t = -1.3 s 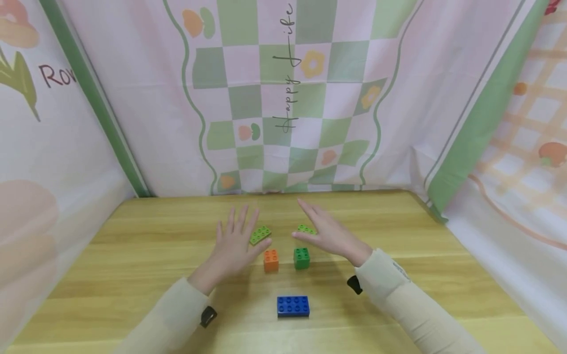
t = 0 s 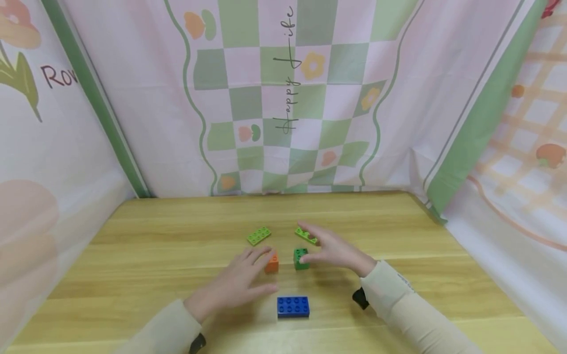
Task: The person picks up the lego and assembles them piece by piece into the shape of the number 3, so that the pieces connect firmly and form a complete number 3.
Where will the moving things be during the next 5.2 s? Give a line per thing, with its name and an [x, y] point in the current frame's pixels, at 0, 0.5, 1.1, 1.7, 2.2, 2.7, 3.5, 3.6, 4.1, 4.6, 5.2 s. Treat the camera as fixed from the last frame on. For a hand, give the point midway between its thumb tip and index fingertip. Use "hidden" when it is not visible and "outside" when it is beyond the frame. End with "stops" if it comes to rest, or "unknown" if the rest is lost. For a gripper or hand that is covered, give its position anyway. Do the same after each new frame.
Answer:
blue rectangular lego plate: [293, 307] [293, 307] [293, 307] [293, 307] [293, 307] [293, 307] [291, 305] [291, 305] [292, 304] [289, 299] [287, 295]
green square lego brick: [300, 259] [300, 259] [300, 259] [300, 259] [300, 259] [301, 258] [302, 262] [301, 264] [301, 270] [300, 273] [296, 276]
left hand: [289, 266] [294, 280] [295, 291] [297, 300] [296, 305] [295, 307] [295, 307] [295, 307] [294, 306] [292, 300] [290, 295]
right hand: [310, 240] [311, 246] [311, 249] [313, 252] [312, 253] [313, 254] [313, 259] [313, 261] [313, 267] [313, 269] [309, 273]

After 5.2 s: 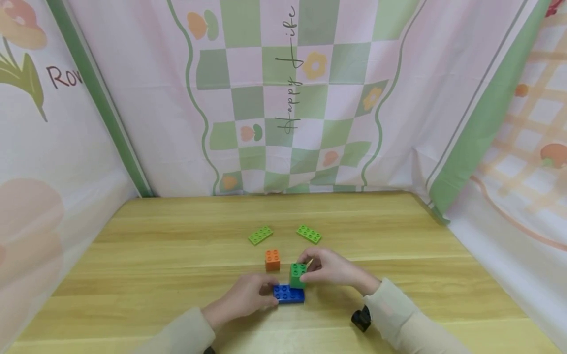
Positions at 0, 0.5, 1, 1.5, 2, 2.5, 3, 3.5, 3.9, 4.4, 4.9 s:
right hand: [311, 272] [308, 275] [305, 277] [305, 280] [306, 283] [307, 284] [307, 276] [312, 250] [315, 239] [318, 228] [324, 228]

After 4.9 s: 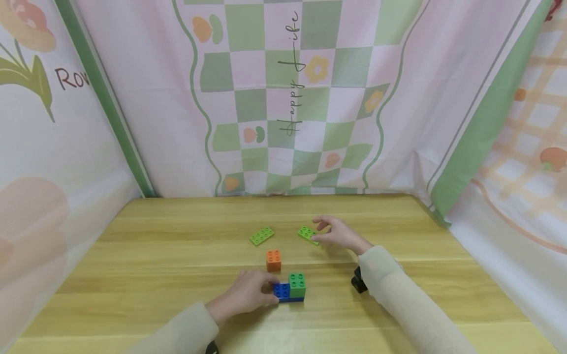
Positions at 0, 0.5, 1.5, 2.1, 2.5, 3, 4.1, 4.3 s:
right hand: [325, 229] [326, 231] [325, 238] [327, 237] [328, 233] [326, 231] [317, 236] [316, 240]

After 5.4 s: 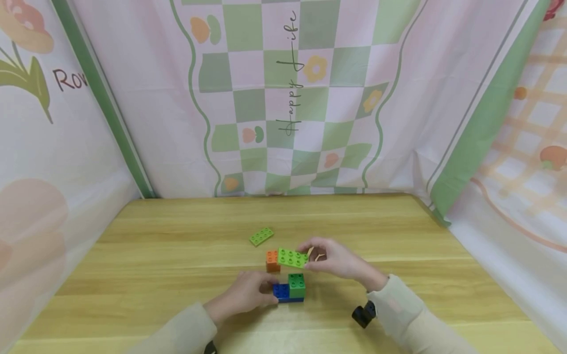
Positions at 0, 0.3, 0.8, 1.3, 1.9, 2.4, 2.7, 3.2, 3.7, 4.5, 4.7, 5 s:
lime green lego plate: [293, 259] [292, 265] [289, 272] [289, 277] stops
right hand: [312, 259] [310, 264] [308, 272] [307, 275] [305, 277] [305, 278] [306, 280] [305, 280] [306, 273] [301, 251] [299, 249] [295, 249]

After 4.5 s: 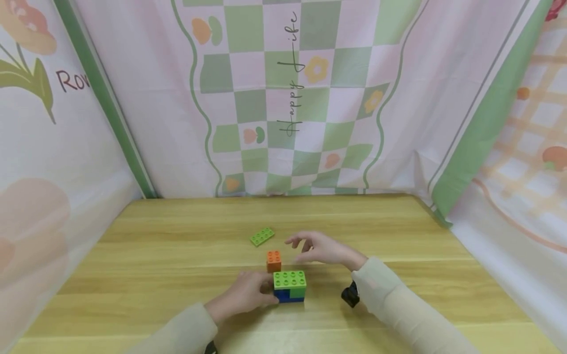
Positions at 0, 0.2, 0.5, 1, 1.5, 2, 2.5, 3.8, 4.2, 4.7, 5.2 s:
orange square lego brick: [274, 261] [274, 261] [274, 261] [274, 261] [274, 261] [274, 260] [277, 259] [287, 254] [290, 258] [294, 262] [299, 266]
right hand: [301, 251] [299, 250] [296, 249] [291, 253] [288, 256] [288, 258] [291, 256] [301, 252] [304, 255] [308, 258] [310, 262]

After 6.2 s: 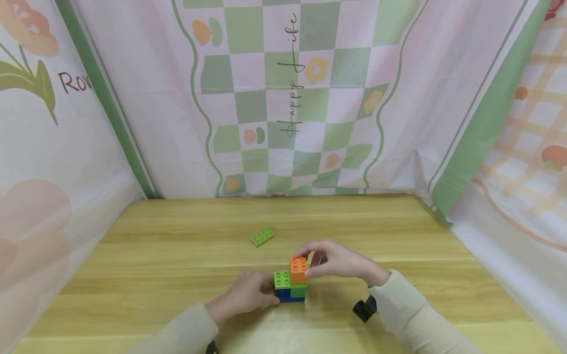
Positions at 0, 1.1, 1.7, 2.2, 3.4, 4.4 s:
left hand: [293, 293] [294, 293] [293, 293] [293, 292] [294, 292] [275, 262]

